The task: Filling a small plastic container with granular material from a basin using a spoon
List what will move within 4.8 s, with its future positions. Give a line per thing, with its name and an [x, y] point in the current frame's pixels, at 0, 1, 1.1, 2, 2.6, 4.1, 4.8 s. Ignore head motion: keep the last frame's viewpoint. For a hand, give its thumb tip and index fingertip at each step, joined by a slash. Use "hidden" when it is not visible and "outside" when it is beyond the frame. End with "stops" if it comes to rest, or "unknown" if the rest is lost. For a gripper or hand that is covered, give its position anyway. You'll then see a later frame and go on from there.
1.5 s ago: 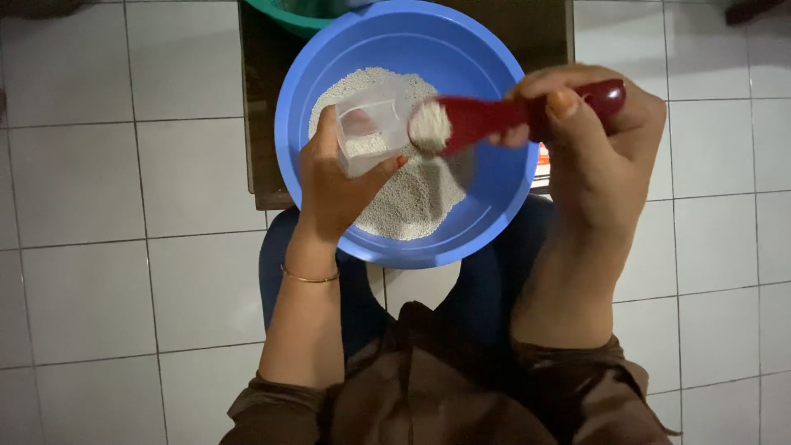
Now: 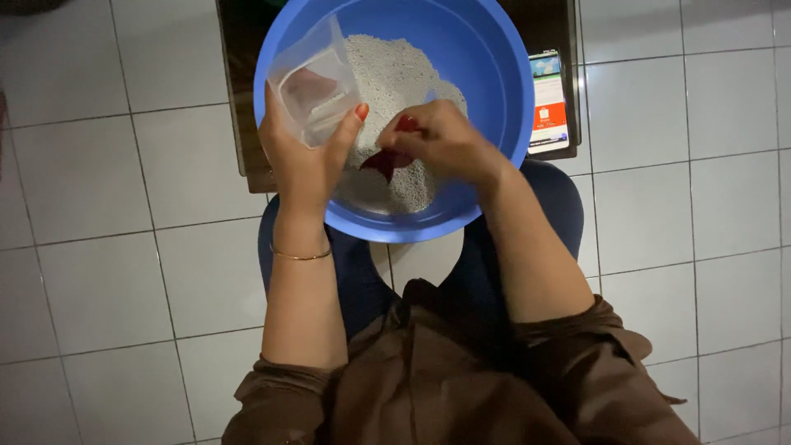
clear plastic zip pouch: [314, 87] [347, 103] [340, 95] [310, 87] [315, 88] [326, 82] [330, 87]
red plastic spoon: [387, 158] [408, 68] [443, 59] [390, 125] [404, 146] [364, 167] [435, 137]
left hand: [364, 106]/[314, 76] [383, 123]/[343, 95] [380, 119]/[341, 87] [356, 105]/[307, 71] [362, 109]/[314, 77] [366, 111]/[325, 74] [370, 115]/[327, 79]
right hand: [380, 140]/[379, 151] [434, 96]/[424, 84] [481, 85]/[465, 69] [384, 122]/[385, 121] [409, 122]/[403, 129] [365, 170]/[357, 171] [464, 104]/[451, 112]

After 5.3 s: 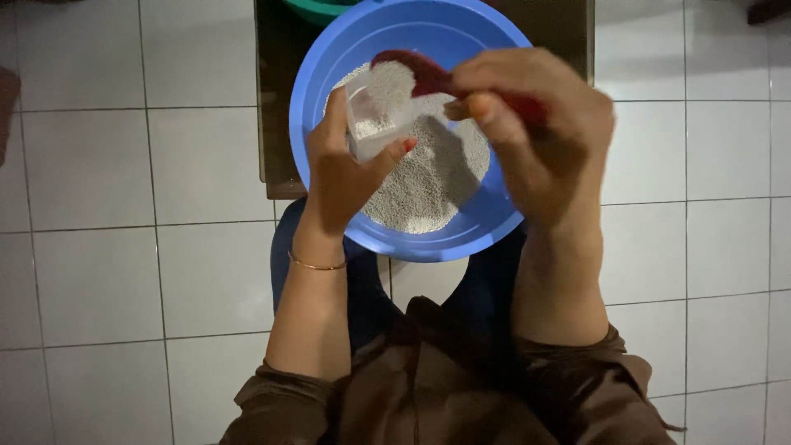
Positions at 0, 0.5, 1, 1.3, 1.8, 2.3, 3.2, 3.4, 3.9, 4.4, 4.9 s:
clear plastic zip pouch: [381, 112] [368, 114] [404, 137] [436, 94] [421, 103] [382, 90] [400, 102] [410, 104] [419, 119] [365, 85] [389, 85]
red plastic spoon: [445, 84] [486, 138] [447, 149] [498, 135] [472, 145] [455, 164] [485, 172] [528, 151] [512, 88] [528, 126] [438, 159]
left hand: [415, 138]/[373, 94] [344, 111]/[371, 105] [383, 135]/[416, 97] [377, 117]/[394, 90] [367, 127]/[390, 126] [336, 117]/[357, 119] [354, 117]/[372, 115] [361, 120]/[379, 126] [372, 120]/[395, 120] [325, 111]/[352, 115] [351, 99]/[366, 124]
right hand: [477, 96]/[464, 81] [484, 134]/[473, 118] [428, 145]/[442, 153] [473, 124]/[476, 142] [449, 135]/[449, 143] [453, 151]/[452, 145] [509, 137]/[498, 148] [590, 113]/[564, 124] [538, 76]/[529, 81] [561, 97]/[544, 112] [434, 132]/[436, 122]

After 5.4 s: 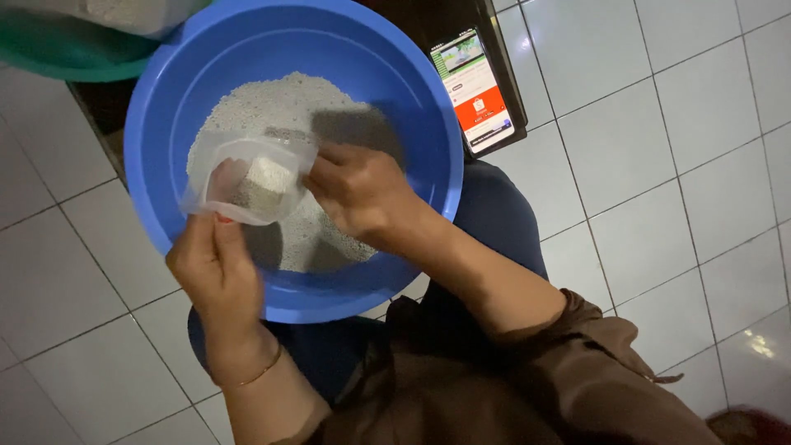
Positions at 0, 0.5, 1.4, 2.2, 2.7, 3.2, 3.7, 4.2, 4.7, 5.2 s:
clear plastic zip pouch: [251, 179] [257, 184] [270, 172] [270, 174] [275, 175] [270, 173] stops
red plastic spoon: hidden hidden [340, 211] [379, 178] [277, 169] [354, 168] [336, 200] [357, 199] [306, 165] [411, 126]
left hand: [215, 199]/[230, 164] [219, 210]/[229, 176] [223, 210]/[229, 172] [223, 213]/[223, 173] [225, 209]/[223, 169] [224, 211]/[223, 169] [225, 213]/[223, 170] [226, 208]/[221, 167] [230, 207]/[223, 166] [219, 212]/[224, 166]
right hand: [310, 176]/[315, 185] [325, 174]/[336, 181] [319, 204]/[344, 212] [426, 123]/[426, 142] [330, 184]/[335, 197] [356, 153]/[358, 159] [320, 199]/[312, 203] [377, 151]/[376, 165] [347, 143]/[341, 151] [469, 89]/[461, 103]

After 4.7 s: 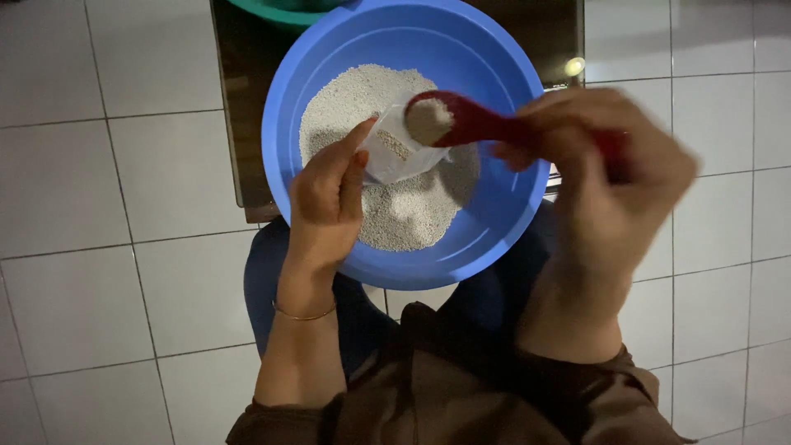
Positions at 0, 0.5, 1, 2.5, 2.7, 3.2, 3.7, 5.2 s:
red plastic spoon: [501, 127] [564, 130] [488, 148] [528, 176] [566, 132] [474, 136] [484, 161] [552, 145]
right hand: [555, 117]/[534, 125] [636, 112]/[618, 122] [510, 123]/[501, 132] [596, 136]/[576, 146] [655, 105]/[623, 125] [500, 155]/[491, 160] [503, 149]/[491, 153] [648, 120]/[604, 124]

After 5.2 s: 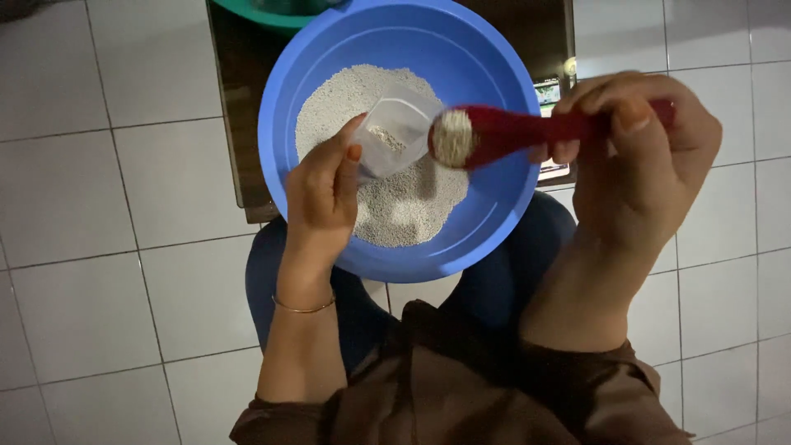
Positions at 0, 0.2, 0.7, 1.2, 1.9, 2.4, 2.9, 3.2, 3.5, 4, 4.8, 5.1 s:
red plastic spoon: [534, 130] [504, 107] [552, 133] [402, 206] [404, 207] [467, 121] [460, 117] [467, 153] [435, 187] [467, 178] [522, 110] [481, 167]
right hand: [622, 99]/[583, 108] [560, 93]/[531, 91] [626, 130]/[593, 137] [402, 210]/[397, 212] [401, 215]/[406, 218] [472, 132]/[460, 125] [463, 126]/[456, 117] [454, 159]/[456, 169] [423, 185]/[431, 195] [494, 147]/[482, 148] [571, 134]/[542, 124] [493, 162]/[481, 168]

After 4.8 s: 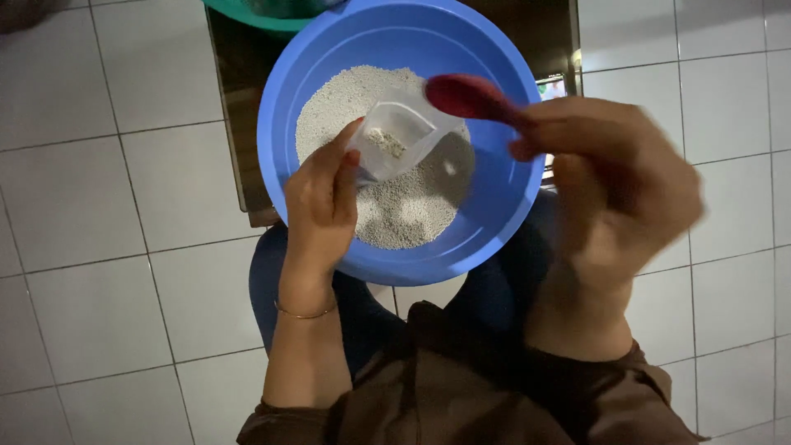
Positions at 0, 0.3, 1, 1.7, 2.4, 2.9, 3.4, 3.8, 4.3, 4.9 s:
clear plastic zip pouch: [399, 133] [402, 136] [399, 136] [398, 134] [401, 136] [390, 135] [355, 122] [357, 121] [350, 118] [357, 118]
red plastic spoon: [514, 116] [478, 171] [400, 209] [516, 156] [538, 196] [368, 241] [371, 226] [376, 223] stops
left hand: [348, 155]/[359, 124] [350, 156]/[358, 123] [349, 152]/[363, 116] [348, 154]/[359, 124] [354, 155]/[361, 124] [346, 153]/[360, 131] [326, 141]/[336, 121] [324, 136]/[339, 118] [315, 133]/[327, 114] [321, 131]/[335, 115]
right hand: [565, 141]/[535, 130] [490, 166]/[478, 172] [400, 195]/[393, 198] [578, 125]/[557, 127] [582, 181]/[560, 187] [372, 237]/[367, 235] [368, 225]/[373, 226] [381, 226]/[384, 227] [370, 220]/[379, 220] [369, 226]/[380, 226]

